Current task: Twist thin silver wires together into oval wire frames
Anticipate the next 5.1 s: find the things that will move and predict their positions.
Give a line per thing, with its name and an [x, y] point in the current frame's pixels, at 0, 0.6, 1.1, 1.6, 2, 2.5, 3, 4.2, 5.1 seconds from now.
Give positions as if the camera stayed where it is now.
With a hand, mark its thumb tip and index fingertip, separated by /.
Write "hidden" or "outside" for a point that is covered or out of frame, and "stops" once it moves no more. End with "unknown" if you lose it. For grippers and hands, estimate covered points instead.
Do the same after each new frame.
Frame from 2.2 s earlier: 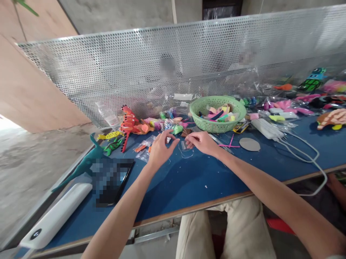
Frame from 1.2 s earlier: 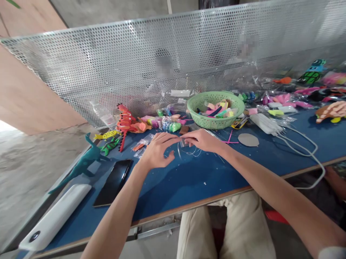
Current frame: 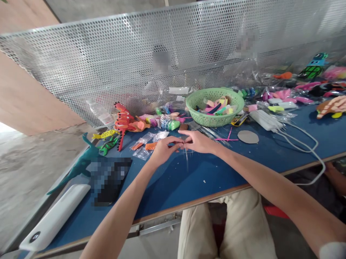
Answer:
oval silver wire frame: [187, 151] [180, 147] [183, 146] [185, 145] [185, 145] [186, 144] [186, 144] [176, 143] [174, 144]
left hand: [181, 144]/[183, 143] [176, 139]/[177, 142] [178, 141]/[178, 141] [180, 143]/[179, 141] [180, 142]/[180, 138] [179, 140]/[179, 139] [179, 140]/[179, 140] [178, 139]/[177, 137] [177, 139]/[176, 138]
right hand: [182, 147]/[178, 130] [188, 146]/[184, 144] [189, 138]/[191, 141] [189, 139]/[193, 141] [190, 139]/[193, 141] [190, 139]/[192, 142] [190, 139]/[194, 143] [182, 147]/[184, 144] [182, 146]/[180, 149]

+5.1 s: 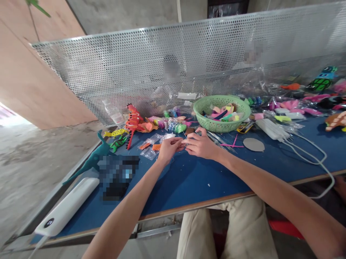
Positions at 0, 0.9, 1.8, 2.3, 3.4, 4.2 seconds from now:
left hand: [184, 141]/[183, 140] [182, 139]/[183, 137] [181, 137]/[181, 135] [180, 135]/[179, 133] [181, 135]/[183, 131] [180, 136]/[181, 131]
right hand: [189, 148]/[187, 150] [191, 142]/[187, 143] [191, 143]/[188, 144] [192, 136]/[192, 138] [191, 136]/[193, 140] [190, 138]/[192, 142]

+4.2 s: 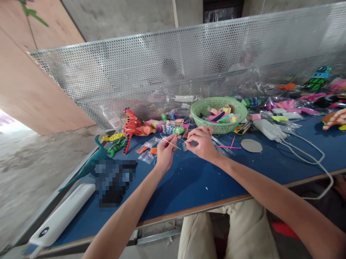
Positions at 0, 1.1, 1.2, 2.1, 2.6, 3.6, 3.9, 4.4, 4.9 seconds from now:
oval silver wire frame: [179, 143] [181, 142] [181, 142] [187, 148] [192, 150] [190, 153] [189, 152] [190, 150] [191, 150]
left hand: [177, 139]/[178, 134] [178, 140]/[178, 137] [178, 140]/[178, 137] [185, 146]/[187, 149] [186, 148]/[188, 150] [184, 150]/[188, 151] [186, 149]/[188, 148] [184, 147]/[186, 143] [184, 147]/[187, 145]
right hand: [187, 141]/[189, 145] [188, 144]/[187, 146] [187, 144]/[187, 145] [188, 143]/[187, 145] [188, 149]/[187, 148] [188, 152]/[188, 155] [189, 147]/[188, 150] [187, 146]/[189, 147] [186, 145]/[188, 148]

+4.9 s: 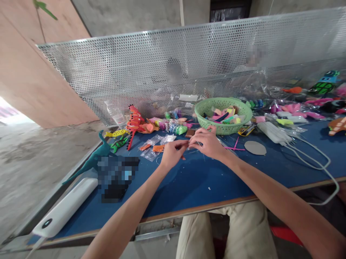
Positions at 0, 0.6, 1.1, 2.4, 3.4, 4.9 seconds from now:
oval silver wire frame: [195, 149] [200, 149] [200, 149] [204, 152] [204, 161] [197, 151]
left hand: [187, 146]/[190, 144] [190, 147]/[193, 145] [191, 147]/[194, 145] [192, 147]/[193, 148] [194, 157]/[195, 159] [191, 147]/[191, 150]

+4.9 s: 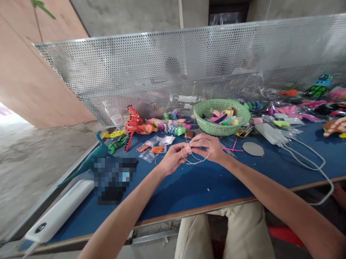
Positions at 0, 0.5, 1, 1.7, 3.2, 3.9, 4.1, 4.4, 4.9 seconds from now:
oval silver wire frame: [197, 152] [200, 149] [201, 146] [202, 147] [204, 151] stops
left hand: [191, 148]/[191, 151] [191, 145]/[191, 144] [189, 144]/[188, 140] [188, 143]/[189, 140] [187, 143]/[188, 143] [188, 143]/[188, 144] [188, 143]/[188, 144] [188, 143]/[187, 144] [188, 143]/[187, 147]
right hand: [192, 151]/[190, 148] [191, 147]/[188, 144] [191, 145]/[188, 142] [191, 147]/[189, 142] [190, 150]/[189, 148] [193, 143]/[190, 146] stops

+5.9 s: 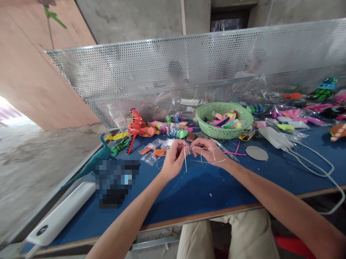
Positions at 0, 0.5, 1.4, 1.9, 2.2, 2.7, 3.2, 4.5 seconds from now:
oval silver wire frame: [207, 155] [208, 156] [208, 160] [208, 166] [207, 169] [205, 170] [203, 170] [201, 158]

